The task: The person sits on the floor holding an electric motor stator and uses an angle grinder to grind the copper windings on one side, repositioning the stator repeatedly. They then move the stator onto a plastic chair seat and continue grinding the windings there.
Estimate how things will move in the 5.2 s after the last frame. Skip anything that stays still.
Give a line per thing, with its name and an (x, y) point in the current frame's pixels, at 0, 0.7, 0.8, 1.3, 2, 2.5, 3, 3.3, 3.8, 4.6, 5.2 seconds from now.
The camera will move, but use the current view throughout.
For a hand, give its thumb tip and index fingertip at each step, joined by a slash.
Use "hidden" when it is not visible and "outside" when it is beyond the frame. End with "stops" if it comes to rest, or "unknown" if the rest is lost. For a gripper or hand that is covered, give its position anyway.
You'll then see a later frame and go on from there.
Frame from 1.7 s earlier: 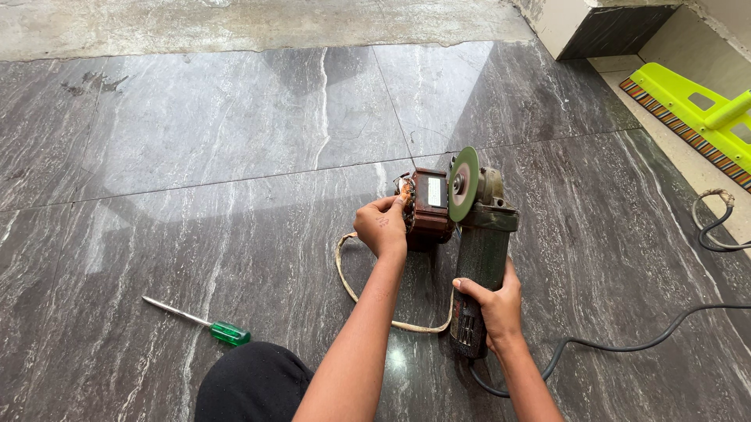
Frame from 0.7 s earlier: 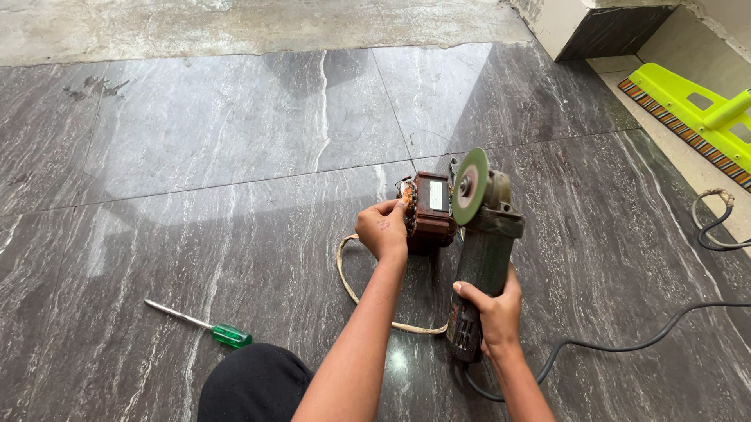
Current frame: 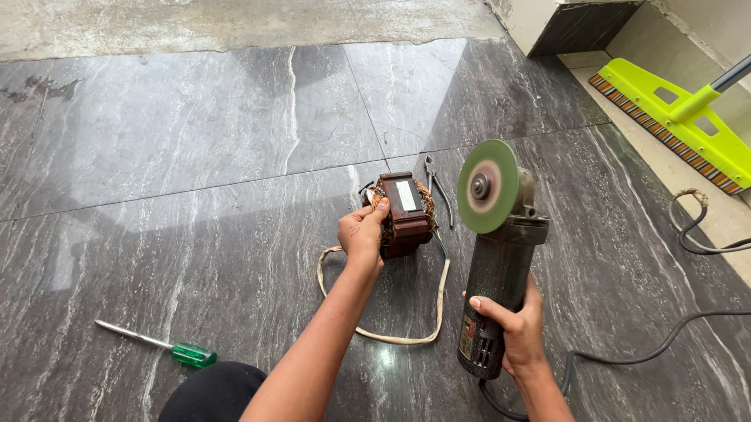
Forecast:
angle grinder with green disc: (501, 258) (475, 255) (474, 255) stops
right hand: (475, 299)/(489, 268) (456, 295)/(468, 264) (455, 296)/(468, 261) (452, 295)/(465, 265) (452, 294)/(463, 265) (449, 294)/(461, 264) stops

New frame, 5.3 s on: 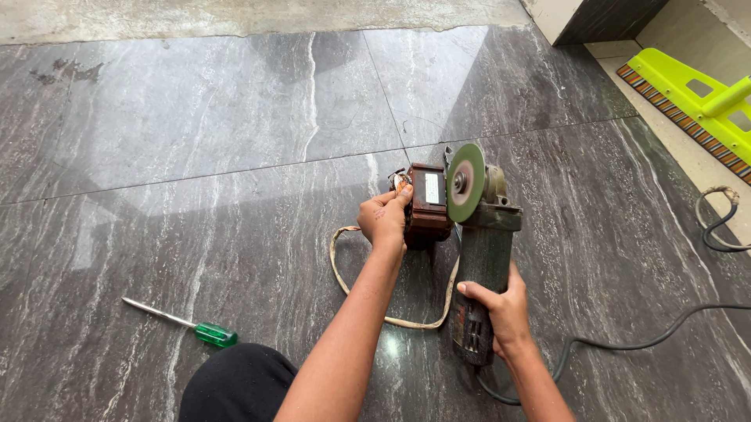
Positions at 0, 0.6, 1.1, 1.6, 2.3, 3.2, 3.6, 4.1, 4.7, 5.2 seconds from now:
angle grinder with green disc: (486, 249) (512, 263) (500, 258) (500, 262) (498, 266) stops
right hand: (463, 283)/(476, 253) (484, 306)/(501, 272) (478, 300)/(494, 266) (478, 304)/(493, 266) (474, 306)/(491, 276) (473, 304)/(487, 276) stops

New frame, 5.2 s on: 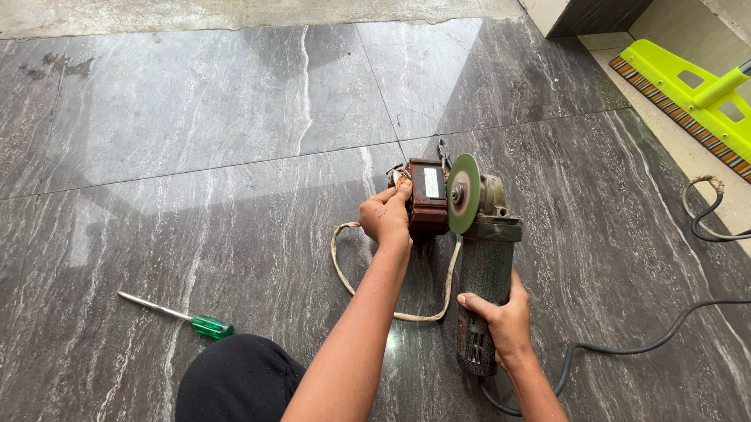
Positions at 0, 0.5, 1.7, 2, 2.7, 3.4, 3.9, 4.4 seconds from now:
angle grinder with green disc: (488, 258) (488, 263) (489, 265) (490, 267) (490, 266) (490, 267) (499, 260) (532, 278)
right hand: (463, 297)/(478, 269) (465, 301)/(478, 272) (467, 303)/(481, 272) (465, 306)/(482, 275) (466, 305)/(481, 274) (467, 306)/(482, 275) (470, 302)/(490, 271) (498, 321)/(517, 291)

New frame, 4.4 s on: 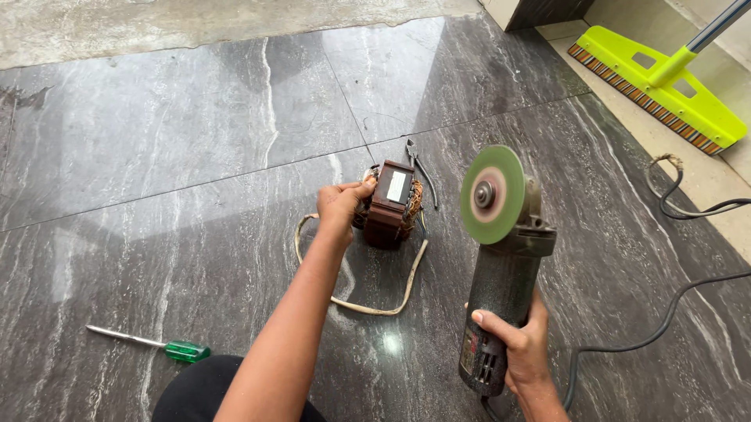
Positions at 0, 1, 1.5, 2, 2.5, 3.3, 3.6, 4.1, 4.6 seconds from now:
angle grinder with green disc: (507, 267) (465, 264) (466, 266) (464, 266) (463, 266) (461, 264) (460, 263) (461, 261) (459, 254)
left hand: (371, 183)/(372, 184) (374, 200)/(378, 202) (373, 198)/(377, 199) stops
right hand: (478, 314)/(494, 282) (439, 307)/(456, 271) (444, 309)/(461, 273) (443, 310)/(458, 272) (441, 308)/(458, 270) (439, 305)/(453, 271) (438, 305)/(454, 268) (439, 300)/(454, 267) (437, 295)/(452, 265)

